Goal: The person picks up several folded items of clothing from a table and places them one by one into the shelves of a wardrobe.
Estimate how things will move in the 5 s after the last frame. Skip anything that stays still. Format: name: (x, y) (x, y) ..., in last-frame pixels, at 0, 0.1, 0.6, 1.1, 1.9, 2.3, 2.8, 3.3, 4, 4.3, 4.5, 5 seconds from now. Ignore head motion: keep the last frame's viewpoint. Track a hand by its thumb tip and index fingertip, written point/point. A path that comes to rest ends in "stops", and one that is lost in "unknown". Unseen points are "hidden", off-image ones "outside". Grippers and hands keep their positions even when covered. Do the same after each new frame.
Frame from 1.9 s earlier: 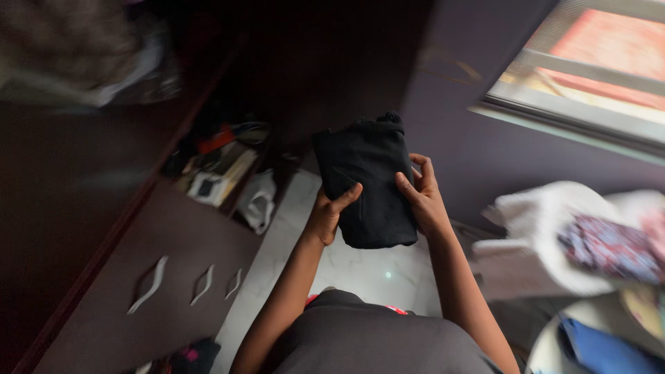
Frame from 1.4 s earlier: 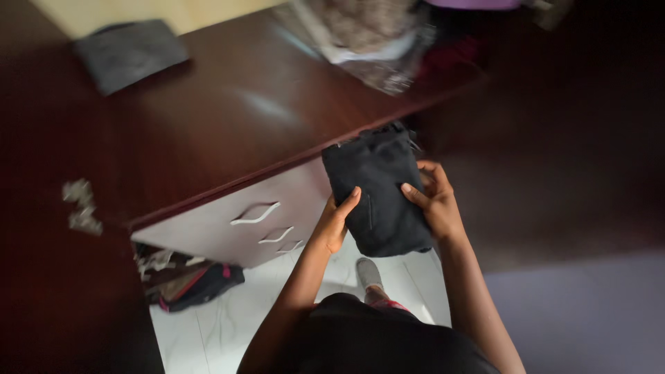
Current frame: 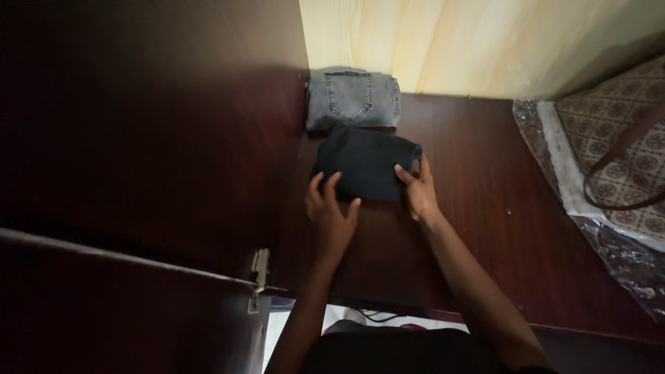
folded black denim shorts: (366, 164) (365, 159) (365, 78) (347, 79) (346, 77) (346, 77) (346, 77) hidden hidden hidden hidden hidden
left hand: (357, 204)/(337, 177) (363, 200)/(348, 168) (358, 119)/(370, 80) (362, 126)/(350, 80) (398, 152)/(388, 105) (450, 233)/(461, 208) (526, 356)/(552, 329) outside outside unknown
right hand: (398, 167)/(414, 147) (396, 160)/(411, 140) (405, 75)/(418, 53) (380, 81)/(398, 77) (424, 162)/(438, 143) (452, 240)/(460, 221) outside/(563, 355) outside unknown

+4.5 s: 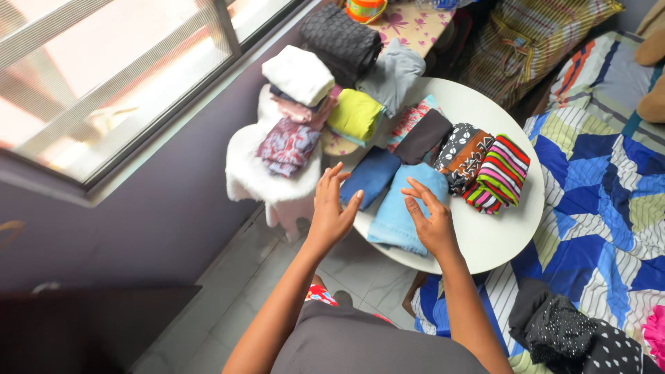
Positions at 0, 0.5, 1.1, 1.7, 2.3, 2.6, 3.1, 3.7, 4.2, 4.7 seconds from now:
folded charcoal circle-textured garment: (341, 39) (341, 39) (342, 36) (344, 15) (394, 51) (448, 104) (501, 214) (474, 224) (484, 194) (484, 194)
left hand: (361, 195)/(347, 176) (349, 74)/(345, 72) (347, 45)/(325, 77) (346, 22)/(338, 31) (373, 52)/(391, 62) (432, 92)/(423, 98) (495, 206)/(471, 197) (458, 215)/(452, 198) (419, 131)/(414, 126) (357, 73)/(339, 91)
right hand: (407, 199)/(409, 179) (390, 97)/(388, 94) (363, 35)/(373, 41) (374, 22)/(376, 32) (431, 54)/(410, 64) (493, 113)/(463, 114) (511, 221)/(502, 219) (476, 228)/(507, 227) (435, 150)/(441, 150) (368, 53)/(372, 53)

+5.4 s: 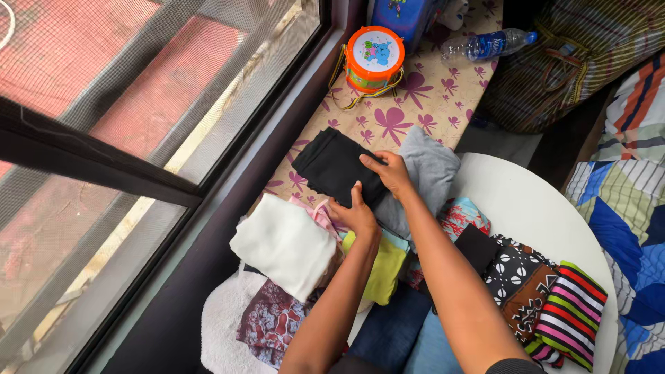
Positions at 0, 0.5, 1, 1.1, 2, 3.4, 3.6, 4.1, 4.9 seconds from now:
folded plain black garment: (339, 167) (419, 177) (509, 340) (509, 366) outside outside outside outside hidden
left hand: (357, 181)/(332, 192) (436, 231)/(389, 210) (476, 354)/(479, 318) (479, 362)/(486, 332) outside outside outside unknown
right hand: (363, 159)/(368, 158) (467, 185)/(439, 165) (569, 359)/(545, 321) outside/(560, 347) outside unknown

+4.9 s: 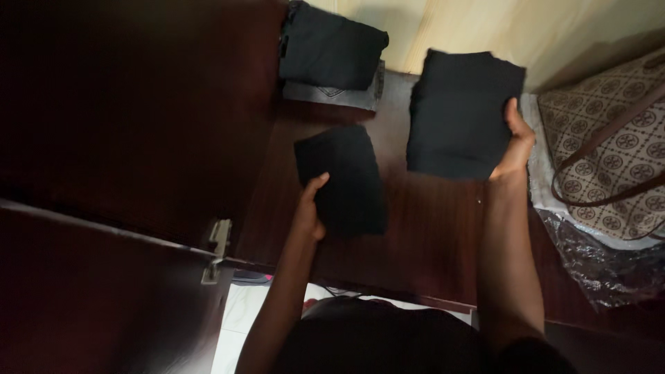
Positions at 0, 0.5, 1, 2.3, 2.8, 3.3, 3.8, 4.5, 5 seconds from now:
folded plain black garment: (342, 181) (337, 158) (344, 157) (386, 144) (427, 63) (418, 70) (418, 70) (418, 70) hidden
folded plain black garment: (464, 114) (440, 111) (416, 124) (413, 82) (413, 82) (413, 82) (413, 82) hidden hidden
left hand: (324, 176)/(335, 174) (320, 150)/(330, 151) (333, 145)/(333, 149) (383, 116)/(377, 125) (389, 116)/(384, 100) (393, 134)/(389, 129) (428, 195)/(427, 186) outside outside
right hand: (515, 100)/(488, 91) (477, 92)/(469, 85) (408, 142)/(449, 129) (403, 139)/(423, 147) (433, 72)/(433, 72) (437, 99)/(430, 108) (446, 207)/(442, 205) outside outside

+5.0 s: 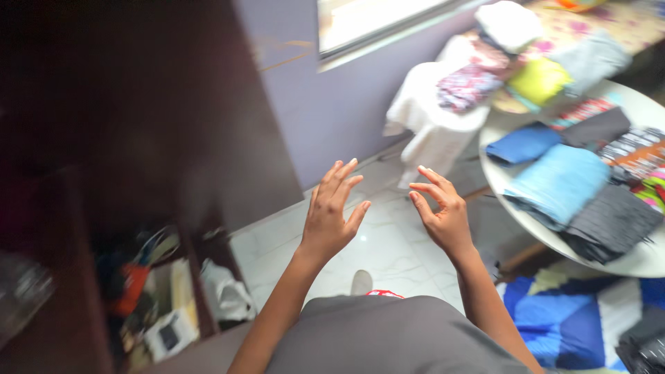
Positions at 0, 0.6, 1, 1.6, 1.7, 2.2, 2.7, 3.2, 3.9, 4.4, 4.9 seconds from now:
left hand: (367, 205)/(359, 180) (527, 158)/(536, 136) (576, 130)/(589, 113) outside outside outside outside outside outside outside outside
right hand: (412, 197)/(412, 188) (566, 191)/(567, 188) (607, 168)/(610, 167) outside outside outside outside outside outside outside outside

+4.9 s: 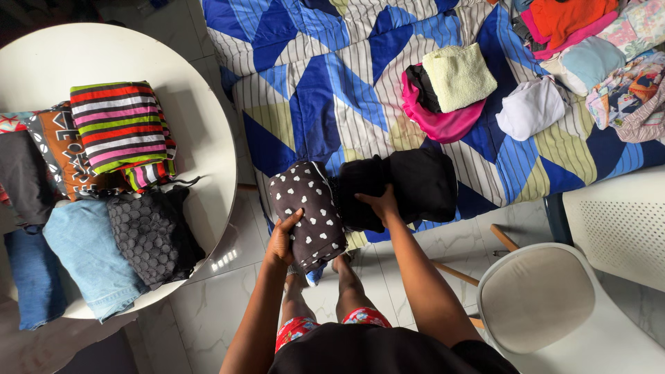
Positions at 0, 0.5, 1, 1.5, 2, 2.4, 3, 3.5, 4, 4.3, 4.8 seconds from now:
folded dark garment with white hearts: (306, 215) (316, 212) (317, 274) outside outside outside outside outside outside outside outside
folded black velvet garment: (365, 193) (403, 206) (386, 324) outside outside outside outside outside outside outside outside
left hand: (299, 212)/(302, 208) (309, 213)/(309, 200) (311, 280)/(326, 247) outside/(320, 358) outside outside outside outside outside outside outside
right hand: (357, 195)/(384, 182) (409, 215)/(417, 195) (386, 352)/(412, 324) outside outside outside outside outside outside outside outside

